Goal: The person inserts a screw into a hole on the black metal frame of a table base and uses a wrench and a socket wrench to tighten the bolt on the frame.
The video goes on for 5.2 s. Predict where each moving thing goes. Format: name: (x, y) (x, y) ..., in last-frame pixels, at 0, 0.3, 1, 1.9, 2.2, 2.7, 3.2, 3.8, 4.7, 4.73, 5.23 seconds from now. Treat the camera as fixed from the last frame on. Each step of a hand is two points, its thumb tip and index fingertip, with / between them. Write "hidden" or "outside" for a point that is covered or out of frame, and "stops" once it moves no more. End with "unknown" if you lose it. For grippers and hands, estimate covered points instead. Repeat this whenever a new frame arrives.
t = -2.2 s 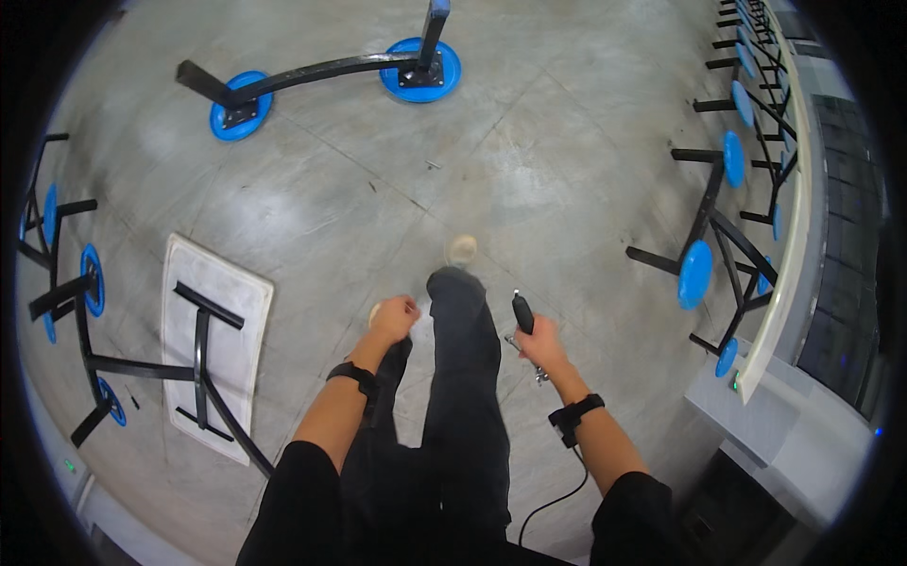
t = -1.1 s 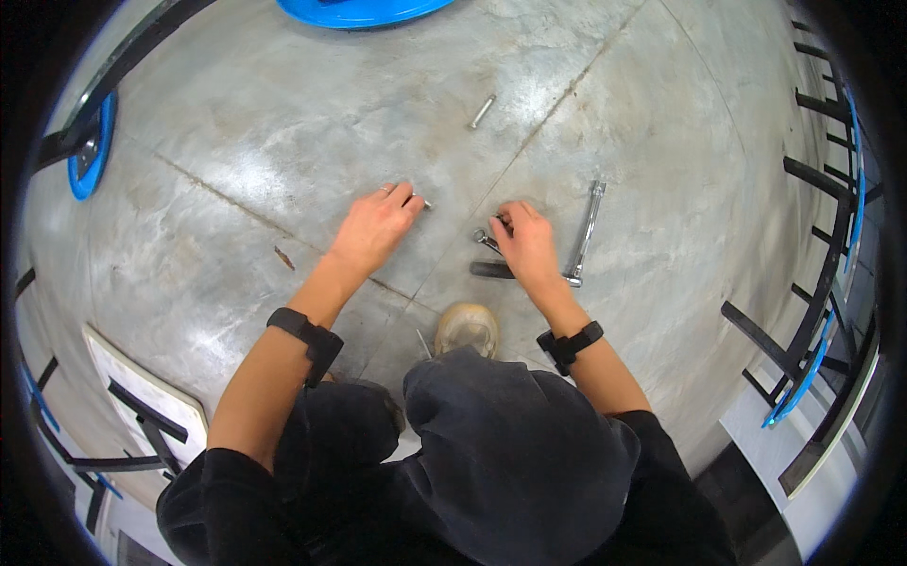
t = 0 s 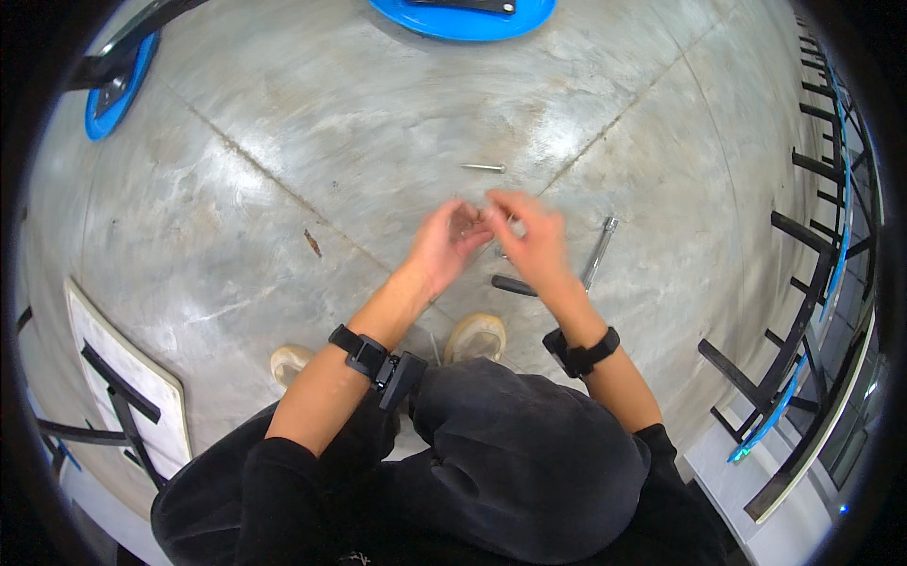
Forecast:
black metal frame with two blue seats: (177, 7) (177, 7) hidden hidden hidden hidden (91, 480) outside (265, 512) (263, 509) (262, 498)
silver bolt: (469, 231) (403, 222) hidden hidden hidden hidden hidden hidden hidden hidden hidden
left hand: (455, 197)/(478, 207) (406, 205)/(431, 201) (96, 159)/(110, 156) unknown
right hand: (484, 229)/(483, 206) (488, 180)/(493, 169) unknown

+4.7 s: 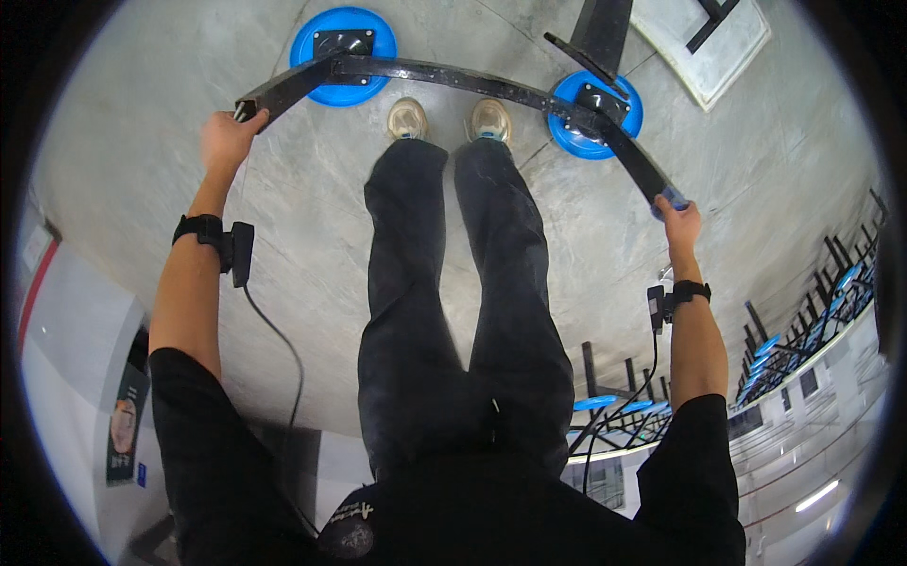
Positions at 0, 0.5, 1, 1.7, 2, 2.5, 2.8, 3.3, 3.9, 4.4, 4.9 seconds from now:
black metal frame with two blue seats: (468, 79) (480, 79) (480, 79) (480, 79) (480, 79) (482, 87) (500, 97) (545, 86) (552, 77) (559, 83) (562, 83)
silver bolt: hidden hidden hidden (554, 146) (541, 152) (567, 158) (586, 164) (623, 177) (627, 180) (634, 176) (635, 182)
left hand: (268, 110)/(242, 126) (271, 143)/(280, 166) (509, 190)/(501, 203) (453, 43)/(440, 49) (438, 32)/(436, 26) (399, 57)/(413, 65) (398, 59)/(407, 62) (410, 23)/(425, 26) (436, 3)/(446, 8) (428, 7)/(440, 11) (440, 1)/(452, 5)
right hand: (659, 196)/(680, 206) (654, 221)/(652, 225) (502, 182)/(482, 188) (572, 138)/(556, 140) (551, 144)/(543, 144) (572, 109)/(565, 118) (576, 124)/(569, 129) (647, 149)/(641, 155) (650, 157)/(643, 162) stops

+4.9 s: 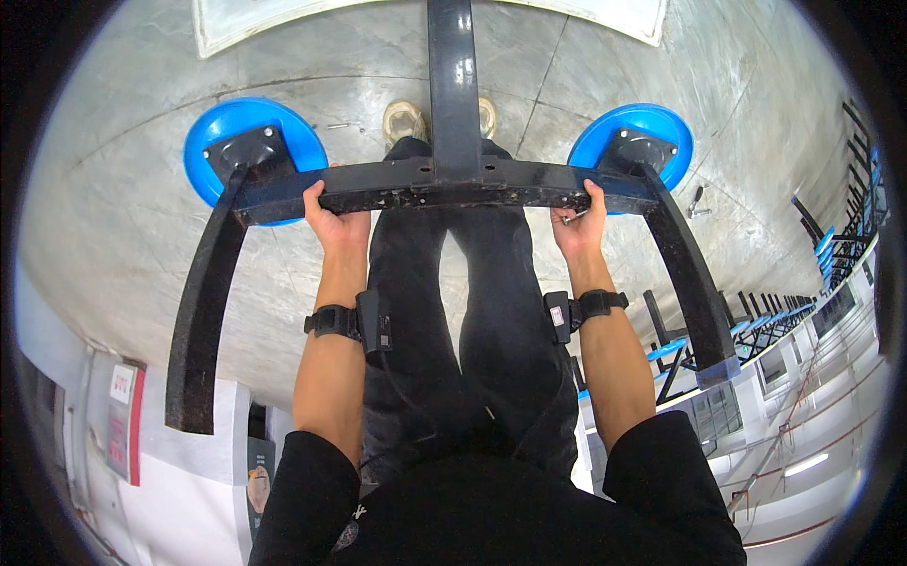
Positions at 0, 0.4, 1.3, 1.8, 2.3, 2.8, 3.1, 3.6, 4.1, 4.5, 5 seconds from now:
black metal frame with two blue seats: (453, 185) (453, 187) (454, 197) (458, 200) (460, 194) (459, 194) (462, 199) (462, 201) stops
silver bolt: (575, 216) (571, 213) (537, 182) (511, 160) (495, 165) (493, 170) (492, 173) stops
left hand: (319, 181)/(333, 165) (317, 194)/(328, 178) stops
right hand: (589, 180)/(584, 185) (586, 179)/(581, 183) (588, 203)/(586, 221) (515, 159)/(502, 151) (505, 173)/(493, 139) (504, 191)/(496, 166) (496, 177)/(495, 166) (500, 179)/(499, 171) (500, 179)/(500, 173) (497, 175)/(498, 164) (497, 163)/(499, 158)

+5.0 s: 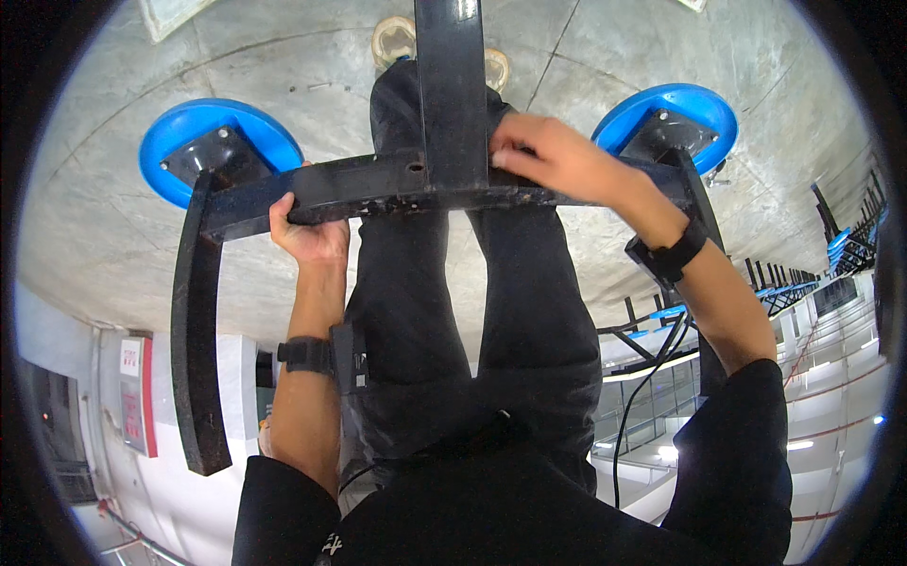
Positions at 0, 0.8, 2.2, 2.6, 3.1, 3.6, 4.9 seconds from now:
black metal frame with two blue seats: (453, 188) (445, 185) (445, 193) (457, 191) (473, 185) (466, 194) (472, 195)
silver bolt: (491, 160) (484, 158) (503, 158) (516, 152) (516, 152) (525, 147) hidden
left hand: (286, 197)/(302, 168) (280, 194)/(298, 166) (279, 196)/(300, 166) (289, 193)/(310, 161) (299, 191)/(319, 160) (295, 195)/(313, 165) (292, 201)/(311, 171)
right hand: (502, 151)/(505, 140) (524, 138)/(538, 149) (519, 155)/(513, 142) (532, 146)/(540, 160) (538, 154)/(527, 141) (522, 167)/(523, 152) (581, 129)/(593, 139)

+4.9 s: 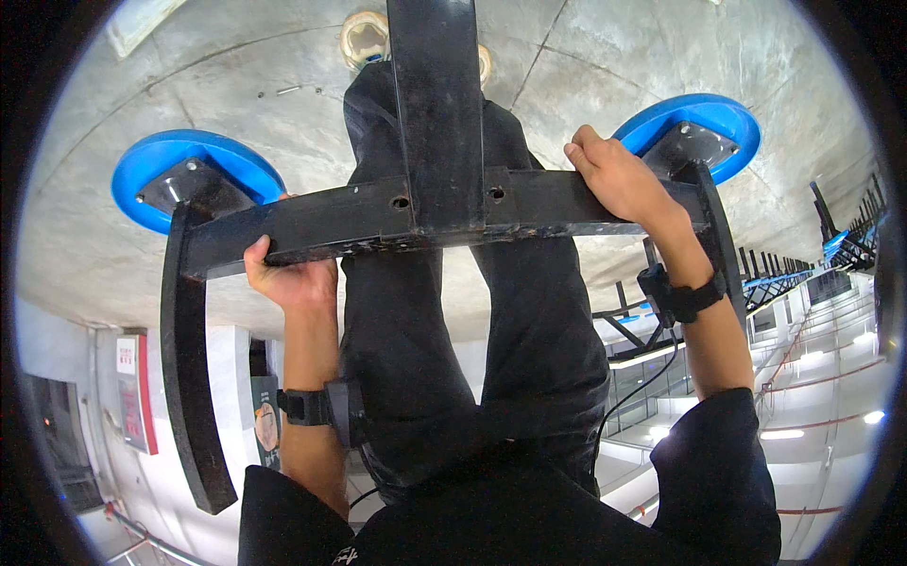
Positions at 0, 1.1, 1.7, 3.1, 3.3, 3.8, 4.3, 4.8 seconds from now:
silver bolt: hidden hidden hidden (573, 153) (534, 152) (495, 186) (492, 194) (490, 194)
left hand: (260, 241)/(279, 201) (261, 238)/(282, 195) (258, 240)/(282, 199) (261, 235)/(282, 197) (261, 235)/(283, 196) (261, 237)/(284, 196) (259, 236)/(284, 196) (267, 242)/(297, 222)
right hand: (572, 147)/(585, 155) (573, 144)/(585, 149) (571, 145)/(583, 152) (574, 129)/(584, 132) (556, 127)/(551, 128) (508, 190)/(504, 173) (510, 191)/(514, 180) (509, 194)/(509, 181)

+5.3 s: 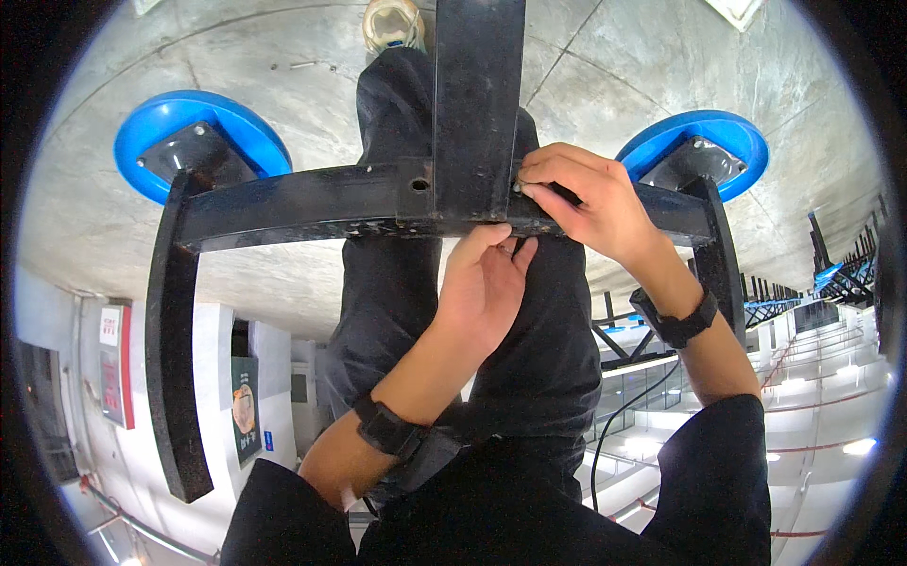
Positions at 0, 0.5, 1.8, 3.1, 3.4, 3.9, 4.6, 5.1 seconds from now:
black metal frame with two blue seats: (468, 216) (467, 217) (470, 197) (476, 100) (466, 162) (451, 189) (438, 188) (435, 190)
silver bolt: (519, 187) hidden hidden hidden (515, 191) (496, 198) stops
small metal nut: hidden hidden hidden hidden (378, 124) (476, 198) (479, 206) (482, 207)
left hand: (494, 224)/(506, 212) (492, 236)/(503, 225) (493, 264)/(504, 221) (323, 74)/(314, 68) (376, 131)/(372, 122) (478, 206)/(474, 190) (484, 205)/(468, 205) (488, 203)/(475, 212)
right hand: (534, 194)/(533, 183) (534, 196)/(528, 184) (531, 221)/(528, 177) (567, 204)/(562, 179) (528, 212)/(527, 200) (508, 222)/(511, 203) stops

